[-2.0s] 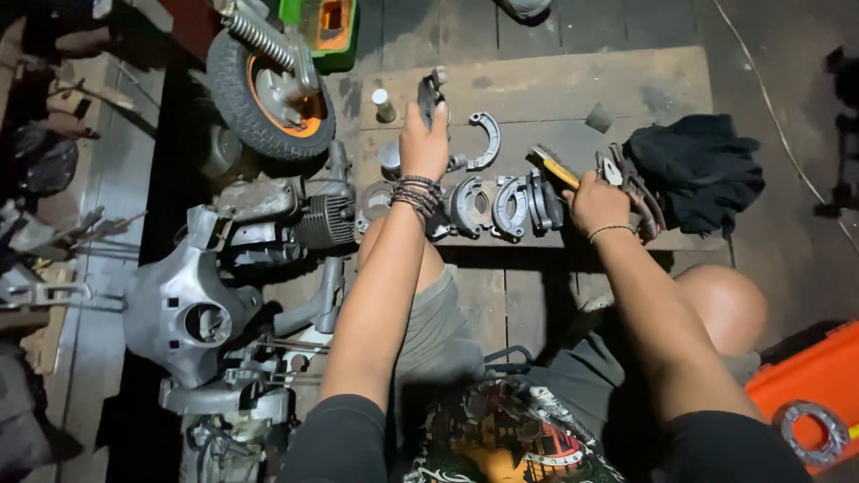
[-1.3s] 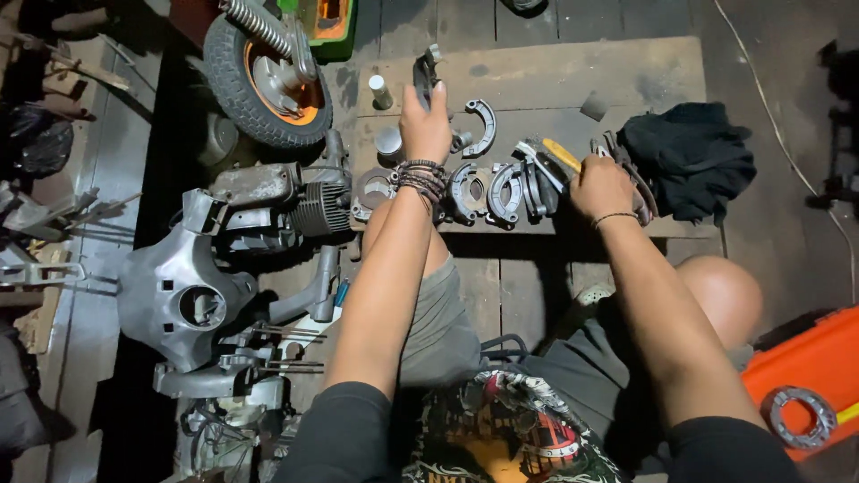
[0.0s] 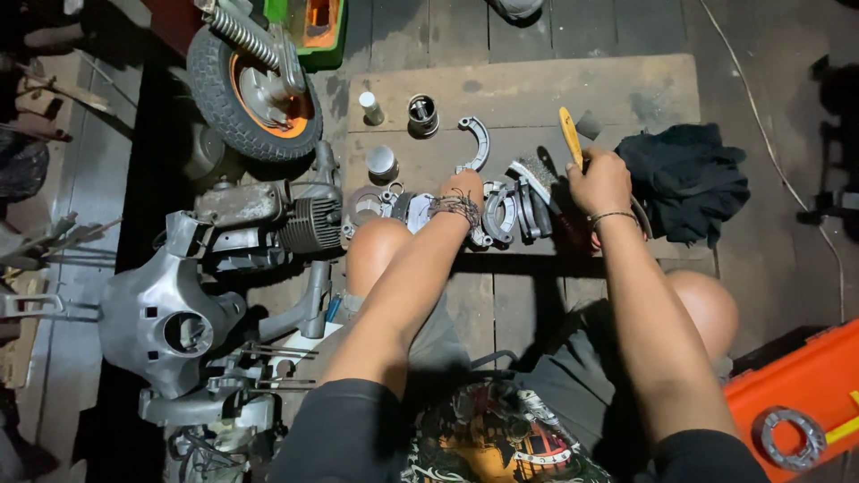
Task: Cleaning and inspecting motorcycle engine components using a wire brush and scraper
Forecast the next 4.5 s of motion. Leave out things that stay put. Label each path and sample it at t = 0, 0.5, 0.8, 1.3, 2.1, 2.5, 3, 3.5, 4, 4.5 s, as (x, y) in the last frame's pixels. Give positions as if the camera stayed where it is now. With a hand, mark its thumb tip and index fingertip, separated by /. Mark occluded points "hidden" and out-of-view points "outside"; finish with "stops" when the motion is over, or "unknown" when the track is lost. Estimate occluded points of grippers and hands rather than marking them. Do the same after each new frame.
yellow-handled scraper knife: (570, 137) (580, 144) (589, 141) (596, 132) (656, 119) (672, 125) (715, 126) (724, 89) (660, 122) (565, 195)
red-handled wire brush: (537, 188) (537, 188) (537, 188) (537, 188) (537, 188) (537, 188) (537, 188) (537, 188) (537, 188) (561, 211)
curved metal brake shoe: (479, 141) (479, 141) (479, 141) (480, 130) (590, 147) (578, 164) (613, 144) (620, 110) (575, 130) (531, 157)
left hand: (471, 179)/(466, 190) (475, 159)/(466, 170) (479, 153)/(474, 161) (479, 148)/(476, 153) (566, 185)/(565, 154) (556, 191)/(557, 160) (584, 163)/(589, 140) (581, 118)/(587, 73) (546, 104)/(552, 76) (522, 117)/(546, 99)
right hand: (570, 167)/(581, 157) (584, 174)/(592, 164) (593, 172)/(601, 160) (597, 163)/(607, 151) (613, 147)/(628, 145) (619, 150)/(632, 143) (658, 144)/(657, 148) (648, 123)/(665, 112) (609, 163)/(625, 144) (566, 227)/(581, 215)

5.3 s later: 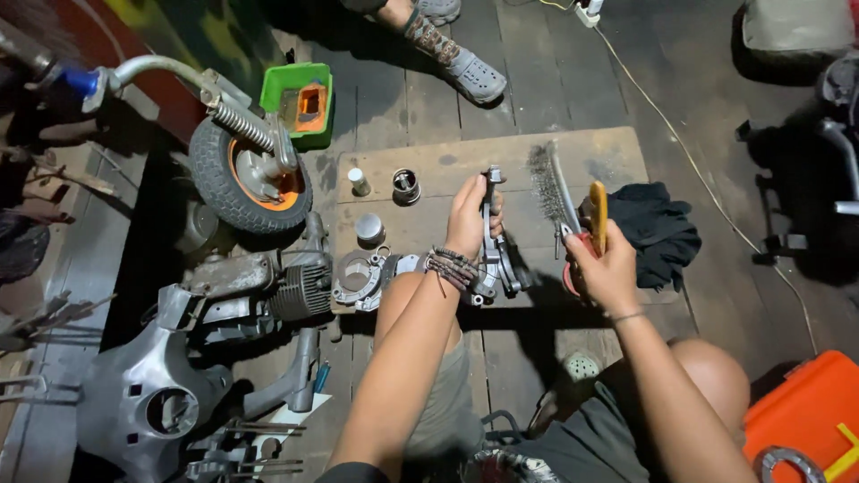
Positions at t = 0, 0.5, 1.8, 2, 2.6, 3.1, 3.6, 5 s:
yellow-handled scraper knife: (599, 216) (645, 204) (620, 208) (638, 211) (622, 196) (640, 208) (617, 205) (620, 222)
red-handled wire brush: (561, 199) (607, 189) (579, 187) (592, 188) (580, 180) (591, 183) (572, 182) (560, 201)
curved metal brake shoe: (490, 221) (525, 220) (539, 229) (538, 216) (538, 225) (535, 221) (531, 223) (527, 217)
left hand: (483, 176)/(502, 179) (527, 201)/(535, 208) (550, 205)/(540, 205) (539, 198)/(536, 204) (540, 208)/(538, 211) (532, 205)/(535, 209) (529, 205)/(535, 218) (522, 200)/(528, 211)
right hand: (570, 241)/(585, 236) (610, 229)/(624, 228) (586, 232)/(605, 237) (602, 231)/(620, 235) (591, 223)/(611, 226) (603, 230)/(620, 234) (587, 228)/(605, 228) (590, 243)/(601, 236)

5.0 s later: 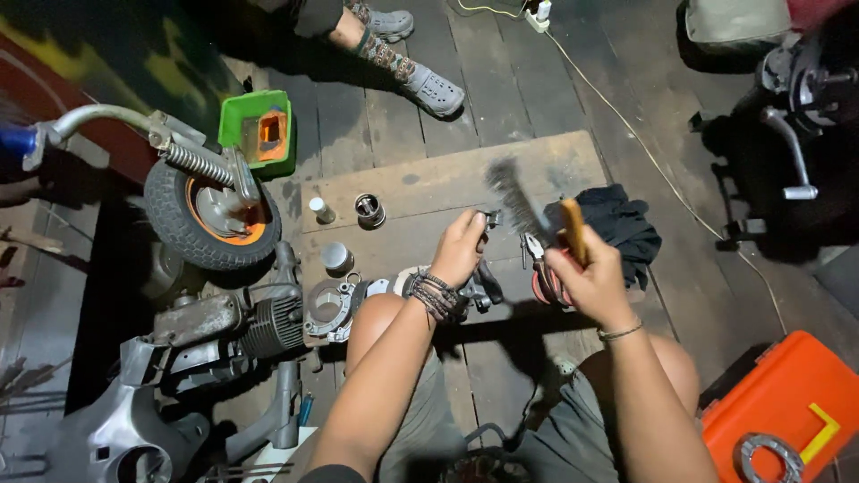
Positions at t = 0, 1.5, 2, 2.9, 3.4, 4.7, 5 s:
yellow-handled scraper knife: (574, 231) (590, 216) (561, 230) (575, 212) (587, 213) (558, 230) (580, 221)
red-handled wire brush: (521, 209) (549, 190) (515, 203) (537, 188) (546, 188) (515, 203) (537, 188)
right hand: (548, 254)/(558, 246) (561, 236)/(570, 239) (539, 250)/(553, 248) (550, 236)/(562, 237) (559, 237)/(569, 237) (537, 248)/(549, 247) (555, 241)/(564, 238)

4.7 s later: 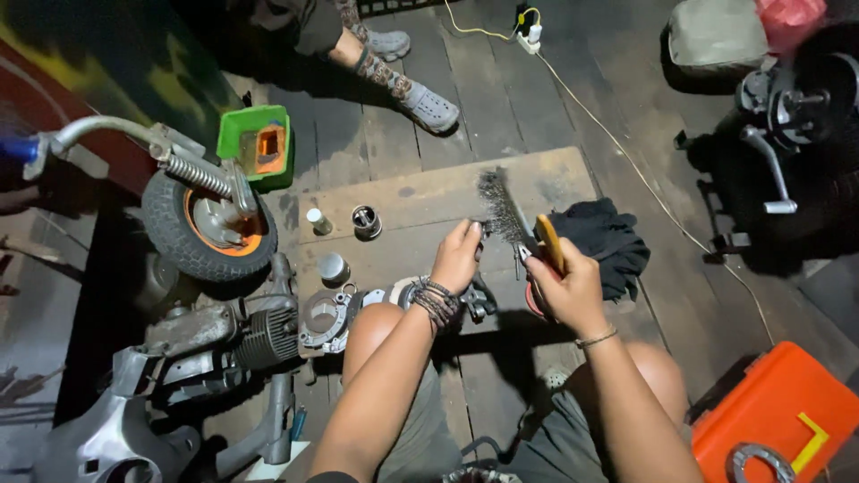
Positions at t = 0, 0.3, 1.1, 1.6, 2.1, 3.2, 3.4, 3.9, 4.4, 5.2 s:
yellow-handled scraper knife: (550, 243) (572, 235) (562, 245) (546, 252) (551, 249) (524, 256) (542, 255) (560, 248) (549, 249) (545, 249)
red-handled wire brush: (509, 216) (530, 202) (518, 213) (500, 220) (510, 210) (492, 220) (502, 212) (523, 206) (512, 206) (502, 222)
curved metal brake shoe: (481, 240) (480, 241) (453, 226) (439, 223) (451, 227) (442, 229) (454, 231) (468, 234) (457, 231) (467, 236)
left hand: (477, 228)/(482, 243) (474, 226)/(475, 240) (439, 207)/(454, 212) (429, 203)/(441, 212) (449, 208)/(428, 212) (430, 203)/(422, 205) (454, 210)/(436, 212) (456, 216)/(462, 219) (452, 212)/(441, 214) (459, 215)/(458, 215)
right hand: (530, 260)/(542, 260) (548, 254)/(556, 251) (546, 266)/(552, 255) (537, 269)/(539, 259) (546, 260)/(543, 248) (528, 264)/(528, 253) (525, 258)/(528, 246) (545, 253)/(546, 247) (537, 254)/(538, 245) (533, 261)/(539, 258)

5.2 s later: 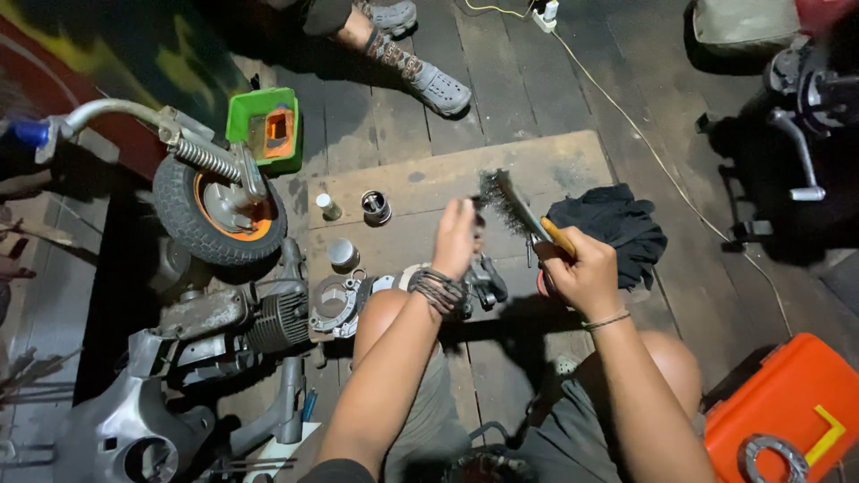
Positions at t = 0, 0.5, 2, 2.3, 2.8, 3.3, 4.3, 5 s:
yellow-handled scraper knife: (558, 236) (566, 235) (532, 236) (576, 229) (575, 231) (563, 230) (579, 222) (550, 219)
red-handled wire brush: (514, 208) (517, 204) (495, 209) (531, 192) (535, 195) (529, 195) (551, 178) (525, 182)
curved metal brake shoe: (478, 223) (485, 226) (450, 217) (466, 214) (483, 221) (492, 225) stops
left hand: (469, 200)/(469, 200) (490, 219)/(491, 221) (434, 190)/(447, 196) (456, 197)/(460, 198) (473, 205)/(475, 214) (484, 213)/(486, 223) stops
right hand: (546, 248)/(552, 246) (546, 246)/(555, 247) (534, 259)/(542, 250) (556, 237)/(562, 239) (558, 243)/(559, 242) (556, 244)/(556, 241) (566, 227)/(568, 226) (554, 236)/(552, 230)

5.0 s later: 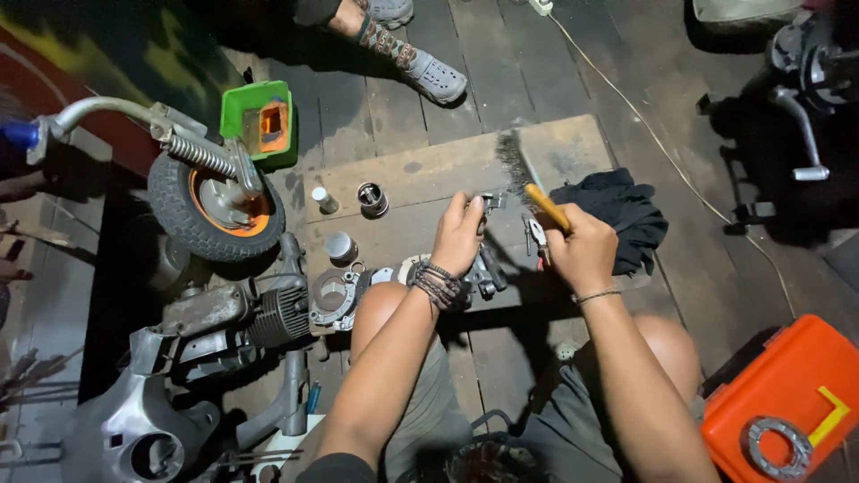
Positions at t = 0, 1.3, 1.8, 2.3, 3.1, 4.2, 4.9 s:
yellow-handled scraper knife: (548, 207) (560, 225) (549, 217) (562, 211) (573, 210) (569, 214) (559, 210)
red-handled wire brush: (522, 169) (525, 185) (522, 179) (531, 171) (542, 170) (533, 172) (528, 172)

